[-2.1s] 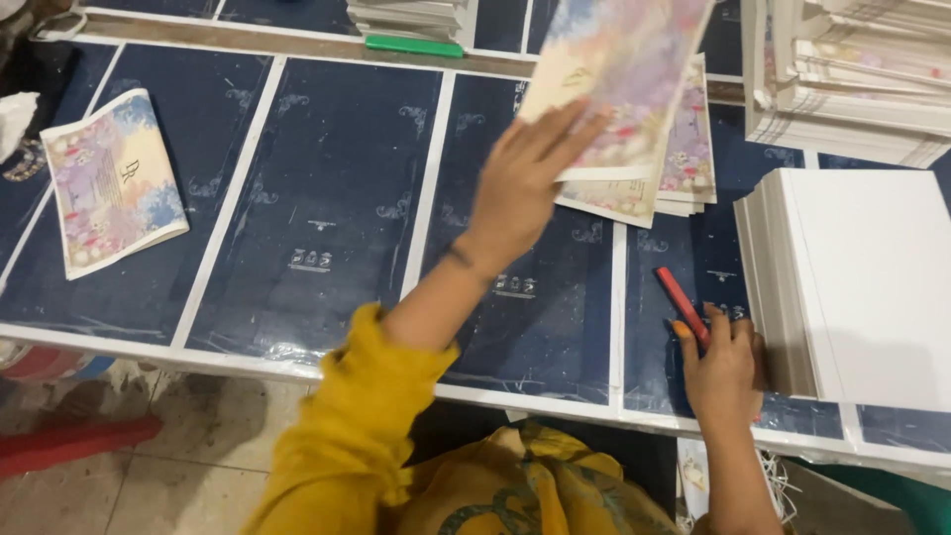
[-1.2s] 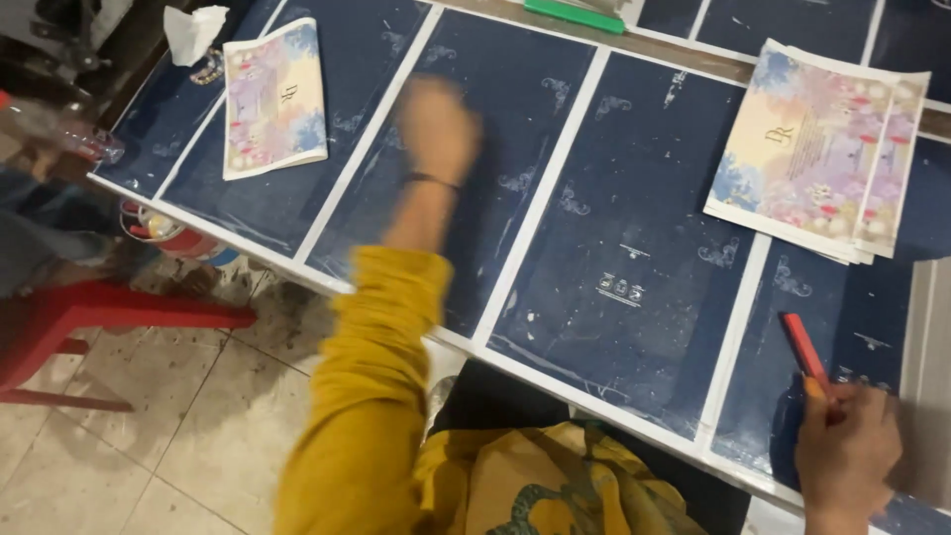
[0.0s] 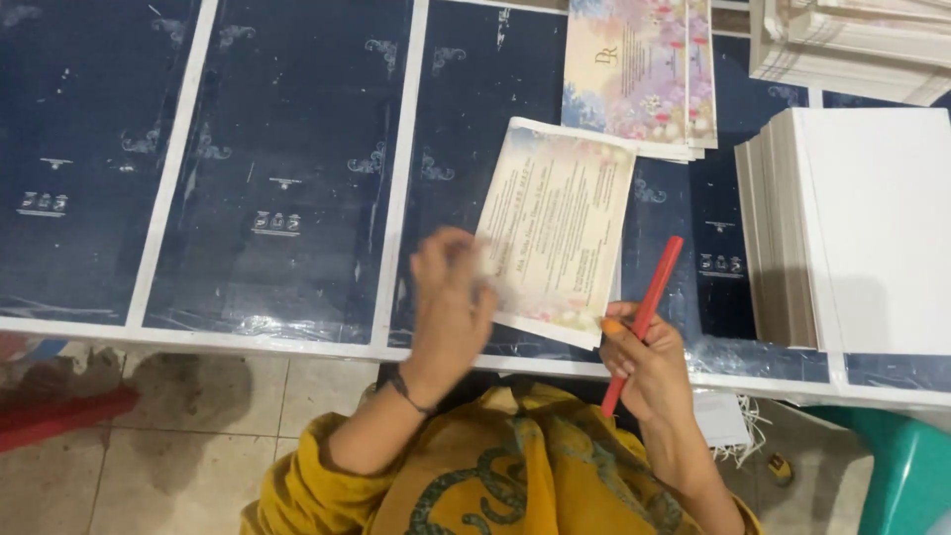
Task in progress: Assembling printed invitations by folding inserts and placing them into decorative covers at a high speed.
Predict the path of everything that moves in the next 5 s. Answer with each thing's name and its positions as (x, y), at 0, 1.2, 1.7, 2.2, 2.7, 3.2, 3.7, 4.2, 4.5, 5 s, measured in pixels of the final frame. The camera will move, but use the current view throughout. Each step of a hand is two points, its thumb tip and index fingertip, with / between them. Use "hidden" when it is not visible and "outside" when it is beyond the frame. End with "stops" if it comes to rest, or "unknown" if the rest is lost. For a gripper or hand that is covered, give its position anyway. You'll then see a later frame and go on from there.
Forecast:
red folding stick: (643, 322) (734, 287) outside (824, 395) (714, 297) (687, 278) (660, 284) (660, 282) (659, 285) (643, 283)
floral invitation cover: (553, 230) (527, 276) (531, 277) (527, 269) (517, 267) (518, 264) (523, 265) (521, 266) (526, 271) (500, 274)
white insert board: (880, 226) (880, 226) (884, 233) (755, 249) (614, 267) (601, 267) (592, 272) (595, 273) (598, 279) (581, 281)
left hand: (488, 294)/(494, 251) (385, 353)/(373, 366) (385, 321)/(367, 330) (549, 346)/(556, 303) (527, 343)/(524, 321) (520, 344)/(521, 313) (516, 342)/(526, 314) (516, 343)/(525, 317) (528, 379)/(546, 365) (447, 332)/(444, 288)
right hand: (608, 324)/(606, 310) (725, 337)/(735, 314) (934, 235)/outside (770, 320)/(806, 305) (654, 308)/(680, 300) (635, 307)/(681, 310) (631, 313)/(662, 316) (630, 315)/(668, 313) (630, 316)/(672, 288) (612, 313)/(651, 297)

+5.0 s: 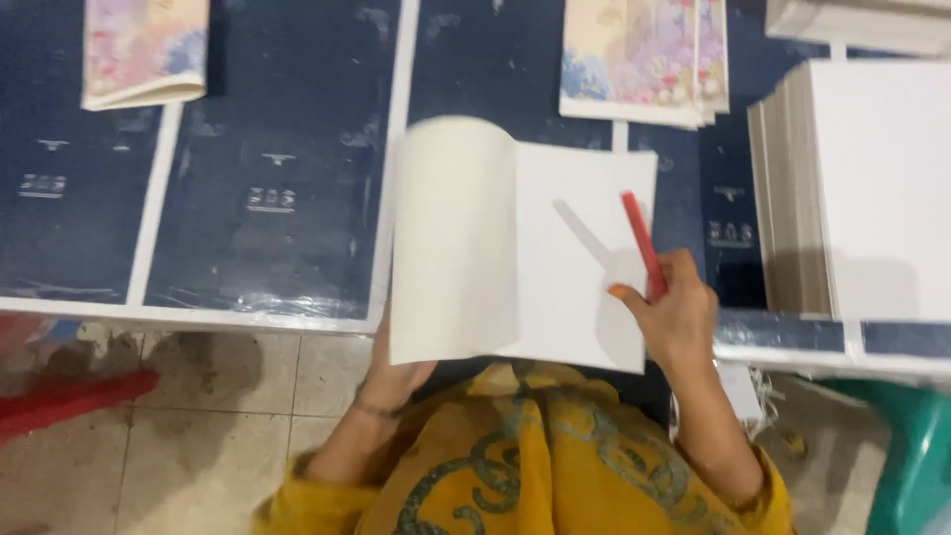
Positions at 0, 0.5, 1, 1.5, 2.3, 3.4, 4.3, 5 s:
red folding stick: (648, 257) (627, 298) (630, 280) (520, 185) (589, 268) (710, 275) (674, 295) (628, 319)
floral invitation cover: (498, 250) (567, 242) (565, 246) (558, 250) (562, 251) (625, 24) stops
floral invitation cover: (144, 45) (144, 45) (144, 45) (144, 45) (144, 45) outside (655, 170) (511, 288)
left hand: (443, 311)/(440, 266) (596, 322)/(584, 258) (589, 338)/(590, 275) (585, 398)/(622, 378) (514, 310)/(488, 265) (272, 40)/(229, 25) (507, 236)/(504, 219) (564, 343)/(551, 335)
right hand: (615, 288)/(656, 271) (601, 338)/(621, 281) (641, 304)/(636, 268) (519, 186)/(549, 184) (598, 278)/(568, 262) (692, 269)/(678, 259) (679, 268)/(666, 271) (595, 329)/(587, 296)

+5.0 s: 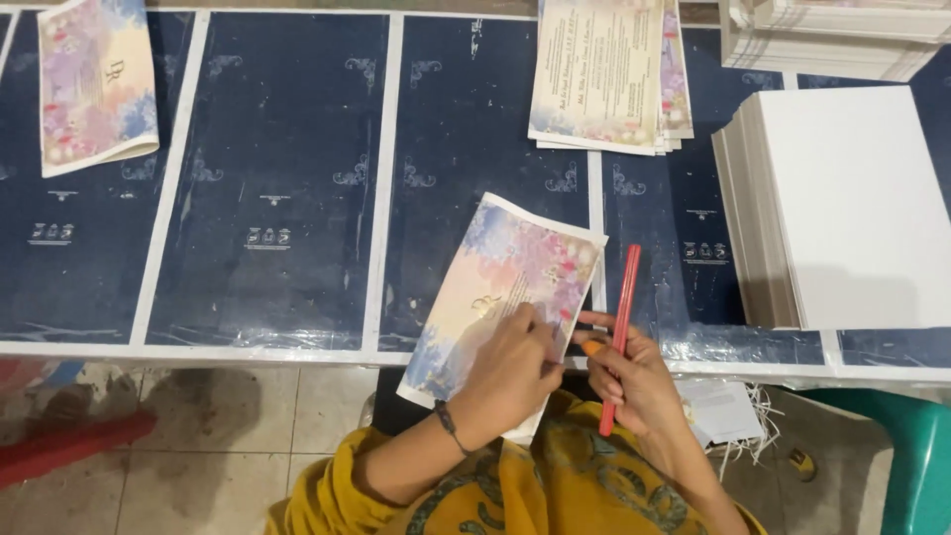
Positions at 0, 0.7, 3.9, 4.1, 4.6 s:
red folding stick: (620, 339) (587, 324) hidden outside outside
floral invitation cover: (502, 312) (493, 313) (511, 276) stops
white insert board: (857, 205) (857, 205) hidden (923, 218) (874, 220)
left hand: (559, 364)/(546, 357) (551, 353)/(538, 351) (441, 293)/(439, 286) stops
right hand: (589, 350)/(579, 318) (555, 335)/(563, 316) unknown

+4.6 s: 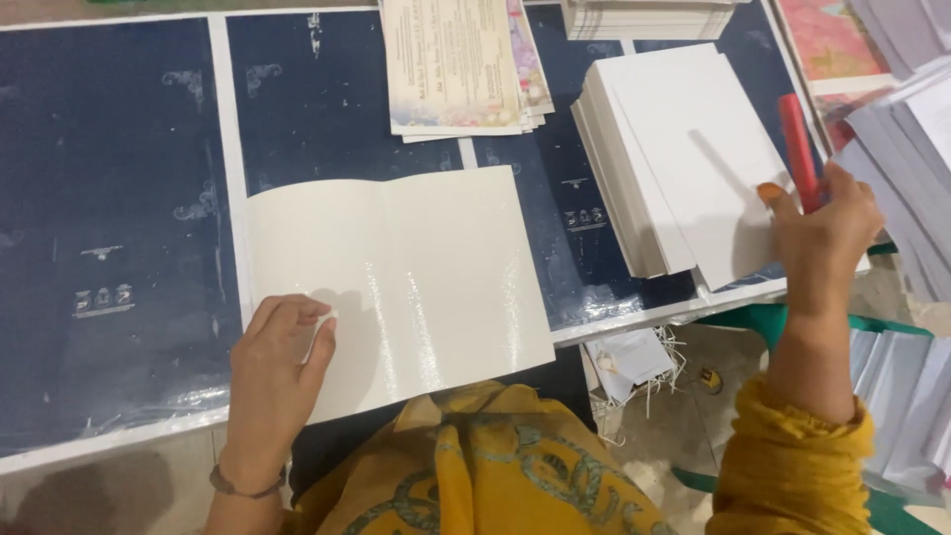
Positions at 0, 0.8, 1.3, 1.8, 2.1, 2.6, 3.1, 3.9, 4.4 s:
red folding stick: (804, 166) (718, 228) (722, 228) (715, 256) (707, 261) (678, 330) (772, 262) (767, 293) (790, 303)
white insert board: (713, 171) (714, 154) (702, 158) (707, 165) (713, 164) (717, 183) (684, 227) (672, 250) (661, 249)
left hand: (326, 322)/(326, 316) (313, 329)/(310, 319) (316, 330)/(315, 319) (329, 325)/(328, 318) (333, 327)/(332, 318) (555, 288)/(573, 274) (620, 263)/(622, 242) (568, 284)/(572, 274) (555, 288)/(546, 295)
right hand: (763, 186)/(807, 193) (687, 273)/(706, 258) (696, 279)/(707, 257) (710, 293)/(714, 269) (702, 299)/(705, 264) (702, 292)/(689, 287) (702, 284)/(729, 283) (699, 296)/(703, 292) (705, 292)/(713, 300)

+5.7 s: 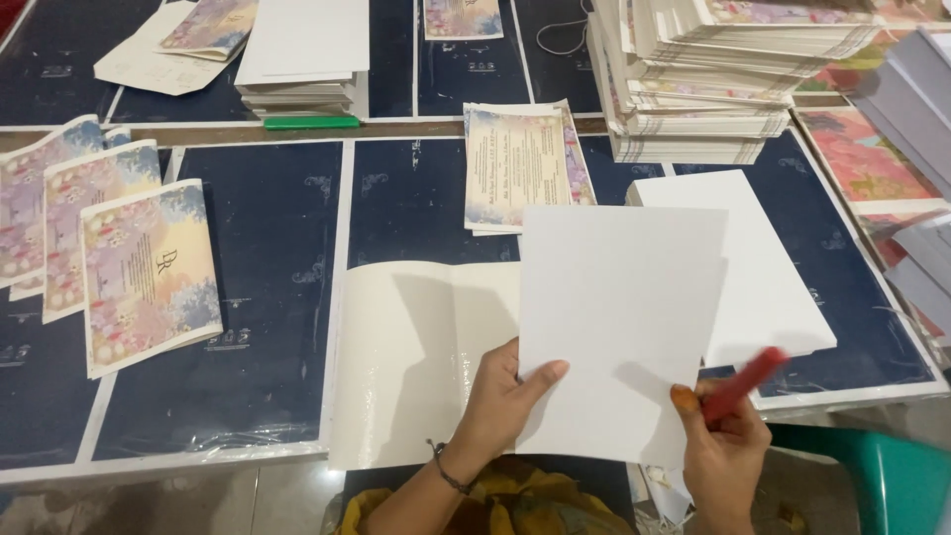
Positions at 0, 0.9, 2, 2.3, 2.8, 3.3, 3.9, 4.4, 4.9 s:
red folding stick: (739, 389) (683, 400) (609, 358) (611, 352) (595, 347) (593, 348) (572, 344) (552, 376) (555, 358)
floral invitation cover: (453, 364) (453, 364) (443, 350) (446, 346) (450, 350) (456, 354) (490, 335) (489, 342) (485, 345)
white insert board: (617, 334) (631, 302) (524, 336) (522, 337) (517, 345) (522, 349) (532, 276) hidden hidden
left hand: (565, 362)/(569, 337) (540, 362)/(529, 302) (467, 424)/(460, 389) (466, 422)/(460, 388) (453, 428)/(456, 388) (485, 478)/(490, 451) (479, 387)/(481, 351) (523, 400)/(505, 348) (544, 460)/(543, 405)
right hand: (679, 388)/(690, 391) (627, 388)/(641, 402) (578, 380)/(585, 347) (575, 379)/(593, 376) (575, 390)/(588, 380) (574, 388)/(588, 362) (557, 379)/(562, 376) (544, 417)/(549, 364) (573, 381)/(564, 350)

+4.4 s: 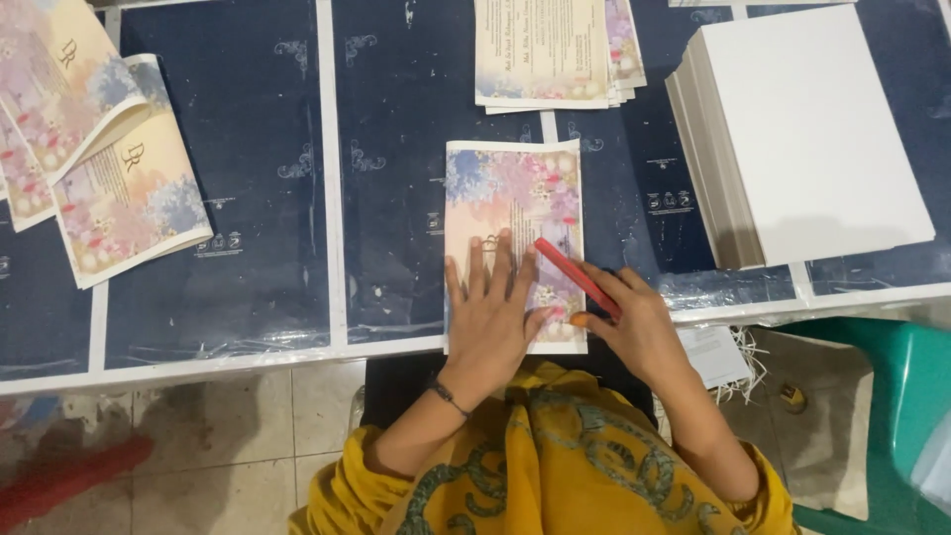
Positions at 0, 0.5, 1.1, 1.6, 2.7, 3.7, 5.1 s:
red folding stick: (584, 281) (588, 262) (467, 153) (514, 213) (622, 271) (671, 250) (519, 169)
floral invitation cover: (514, 247) (509, 251) (499, 259) (500, 256) (532, 283) (544, 331) (460, 231)
left hand: (554, 309)/(532, 252) (574, 369)/(574, 313) (558, 362)/(579, 332) (520, 368)/(533, 316) (447, 328)/(447, 314) (490, 275)/(478, 307) (393, 172)/(391, 187)
right hand: (573, 324)/(581, 269) (607, 287)/(598, 253) (457, 148)/(485, 168) (521, 218)/(510, 191) (584, 280)/(588, 273) (602, 297)/(612, 279) (520, 170)/(533, 184)

